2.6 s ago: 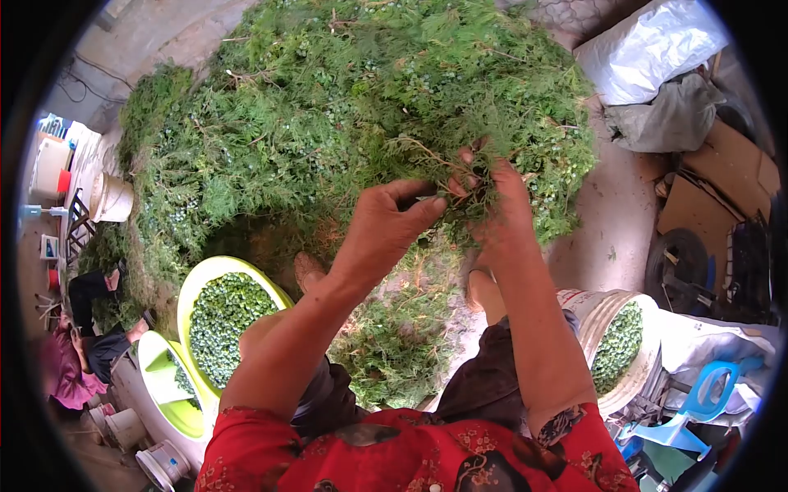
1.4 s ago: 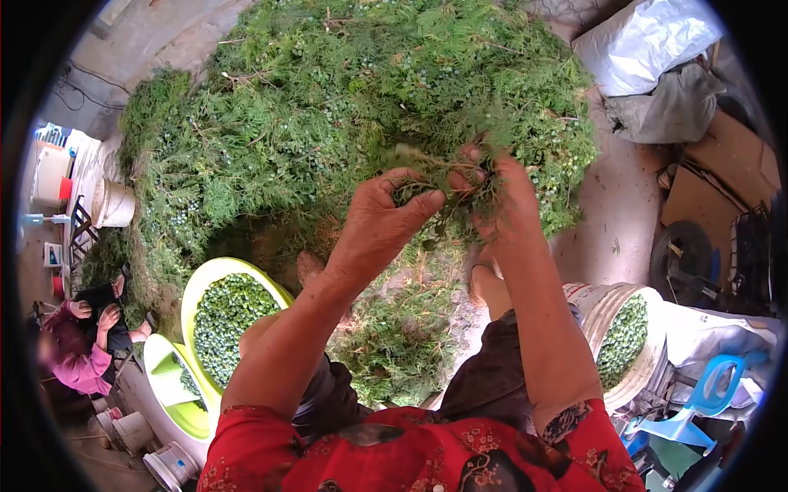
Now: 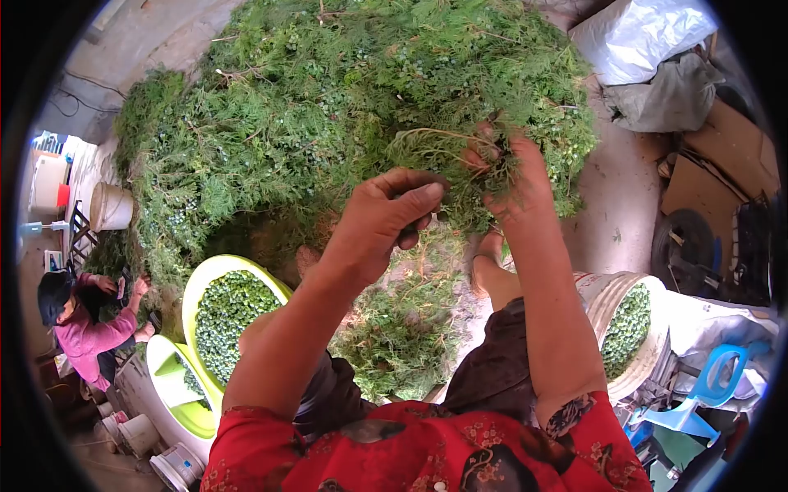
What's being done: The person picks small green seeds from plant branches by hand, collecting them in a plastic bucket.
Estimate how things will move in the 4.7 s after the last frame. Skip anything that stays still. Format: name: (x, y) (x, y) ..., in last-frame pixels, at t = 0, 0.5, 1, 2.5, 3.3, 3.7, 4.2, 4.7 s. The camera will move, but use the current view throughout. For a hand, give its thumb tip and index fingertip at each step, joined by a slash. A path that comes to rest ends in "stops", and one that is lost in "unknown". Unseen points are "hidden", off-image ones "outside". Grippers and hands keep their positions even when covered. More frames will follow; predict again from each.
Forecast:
green cypress sprig: (474, 154) (455, 155) (468, 156) (446, 148) (497, 158) (482, 163) (515, 150) (489, 155)
handful of green seeds: hidden hidden (436, 225) (436, 232) (426, 235) (427, 239) (428, 244) (366, 266)
left hand: (436, 191)/(440, 189) (453, 201)/(442, 193) (442, 185)/(459, 200) (456, 196)/(454, 221) (448, 200)/(449, 210) (470, 218)/(458, 211) (441, 207)/(456, 216) (344, 232)/(376, 218)
right hand: (506, 117)/(495, 128) (484, 118)/(471, 122) (493, 117)/(478, 125) (470, 137)/(474, 148) (525, 138)/(526, 134) (499, 123)/(497, 128) (540, 125)/(541, 129) (524, 129)/(526, 129)

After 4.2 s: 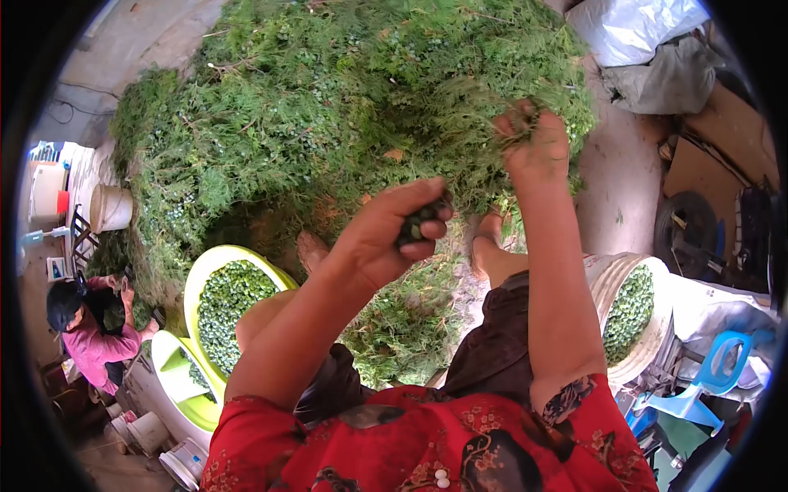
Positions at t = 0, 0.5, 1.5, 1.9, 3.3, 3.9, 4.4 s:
green cypress sprig: (507, 125) (480, 131) (277, 352) (269, 371) (279, 413) (261, 404) (268, 419)
handful of green seeds: (419, 221) (353, 244) (270, 369) (267, 390) (258, 413) (271, 437) (270, 452)
left hand: (430, 183)/(447, 192) (330, 211)/(362, 195) (239, 343)/(244, 332) (241, 365)/(241, 364) (215, 392)/(232, 378) (242, 418)/(242, 402) (244, 431)/(252, 424)
right hand: (532, 100)/(534, 104) (516, 104)/(517, 104) (274, 366)/(253, 335) (258, 380)/(260, 356) (269, 425)/(262, 395) (258, 408)/(251, 385) (256, 419)/(249, 401)

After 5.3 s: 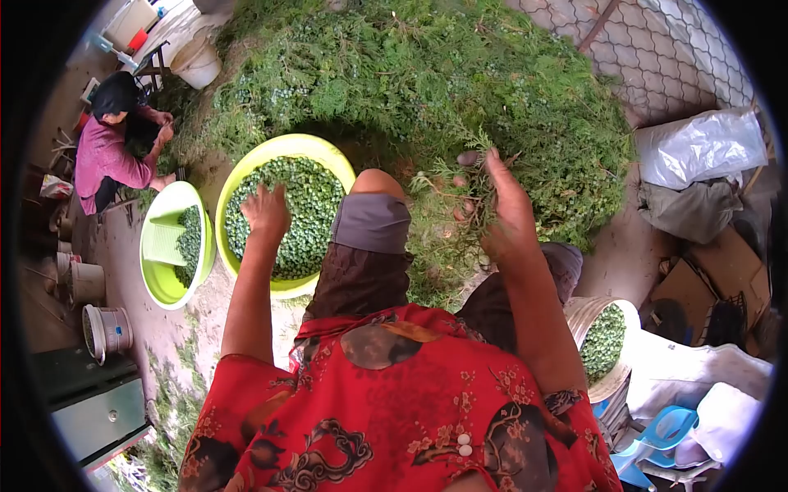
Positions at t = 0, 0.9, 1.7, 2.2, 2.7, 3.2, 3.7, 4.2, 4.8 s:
green cypress sprig: (462, 191) (494, 202) (499, 194) (474, 186) (491, 213) (528, 184) (456, 188) hidden hidden
left hand: (286, 183)/(283, 175) (430, 225)/(436, 219) (364, 212)/(381, 206) (438, 235)/(426, 174) (442, 236)/(447, 230) (298, 194)/(295, 175) (440, 205)/(448, 189) (185, 329)/(182, 323) (436, 121)/(432, 117)
right hand: (495, 154)/(466, 163) (526, 155)/(506, 157) (545, 177)/(530, 169) (524, 174)/(501, 166) (530, 177)/(508, 174) (567, 168)/(544, 164) (526, 169)/(504, 164) (575, 186)/(566, 182) (588, 159)/(583, 155)

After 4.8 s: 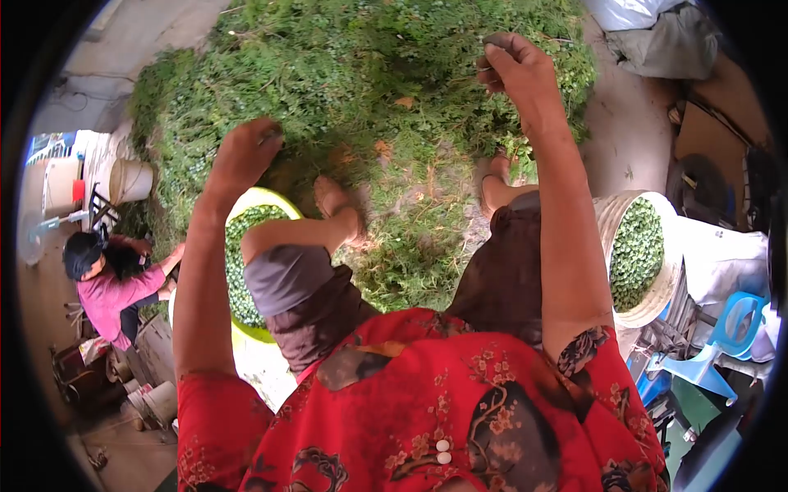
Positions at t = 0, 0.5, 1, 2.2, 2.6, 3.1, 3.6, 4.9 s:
long-stemmed cypress branch: hidden hidden hidden hidden hidden (467, 29) (452, 37) (453, 8)
left hand: (278, 139)/(276, 133) outside unknown
right hand: (493, 48)/(485, 45) (501, 42)/(497, 44) (459, 74)/(463, 73) (408, 134)/(403, 128) (418, 156)/(414, 152) (449, 154)/(445, 150) (472, 112)/(469, 105) (424, 28)/(417, 44)

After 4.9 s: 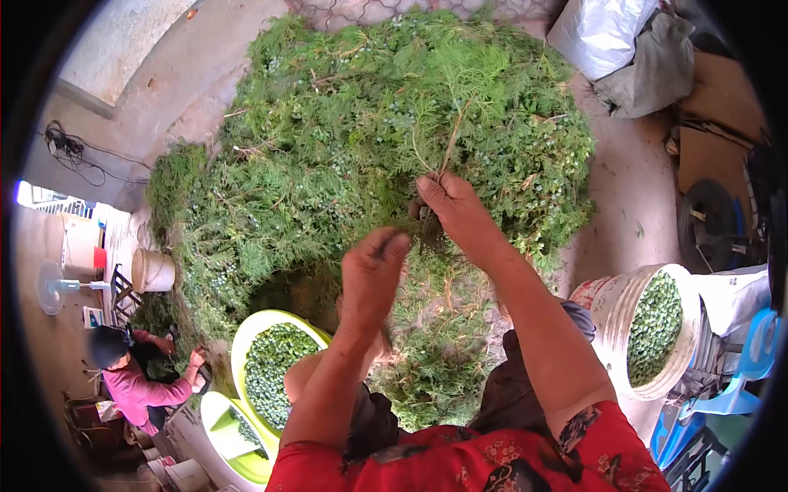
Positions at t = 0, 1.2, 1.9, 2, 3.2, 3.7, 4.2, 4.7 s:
long-stemmed cypress branch: (448, 148) (381, 162) (316, 192) (324, 181) (367, 165) (335, 195) (369, 199) (376, 195)
handful of green seeds: hidden (338, 222) hidden hidden (307, 231) (319, 228) (332, 226) (345, 223)
left hand: (401, 241)/(399, 235) (317, 198)/(332, 204) (279, 215)/(280, 227) (261, 216)/(265, 225) (294, 218)/(302, 211) (344, 215)/(363, 210) (369, 228)/(369, 220) (331, 213)/(340, 205)
right hand: (422, 183)/(417, 196) (391, 223)/(386, 222) (362, 237)/(367, 240) (370, 226)/(375, 231) (393, 208)/(390, 218) (372, 240)/(379, 247) (391, 212)/(388, 221) (395, 204)/(393, 211)

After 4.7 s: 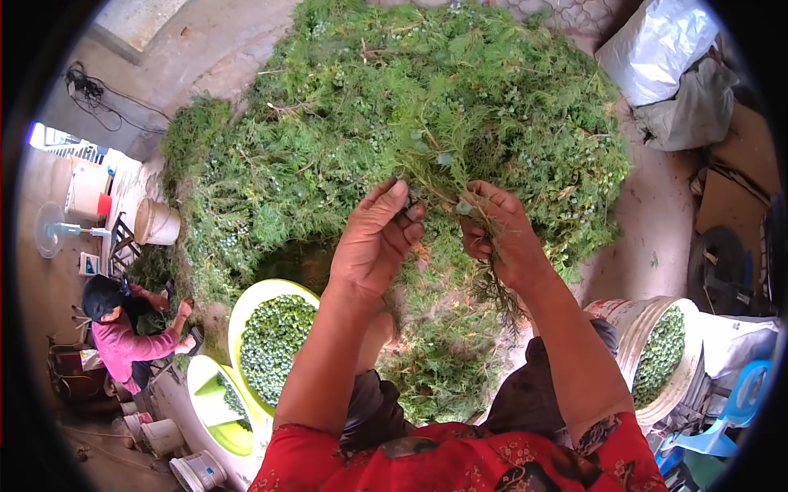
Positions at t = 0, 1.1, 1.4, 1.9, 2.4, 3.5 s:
long-stemmed cypress branch: (449, 178) (447, 181) (455, 177) (450, 178) (468, 168) (398, 199)
handful of green seeds: (408, 202) (409, 225) (414, 223) (422, 219) (259, 290) hidden
left hand: (397, 188)/(402, 181) (417, 192)/(415, 187) (330, 172)/(327, 173) (457, 215)/(451, 200) (258, 261)/(261, 253) (346, 220)/(348, 203)
right hand: (470, 192)/(464, 198) (465, 196)/(463, 202) (477, 190)/(473, 197) (467, 193)/(465, 200) (490, 182)/(481, 188) (440, 224)/(433, 226)

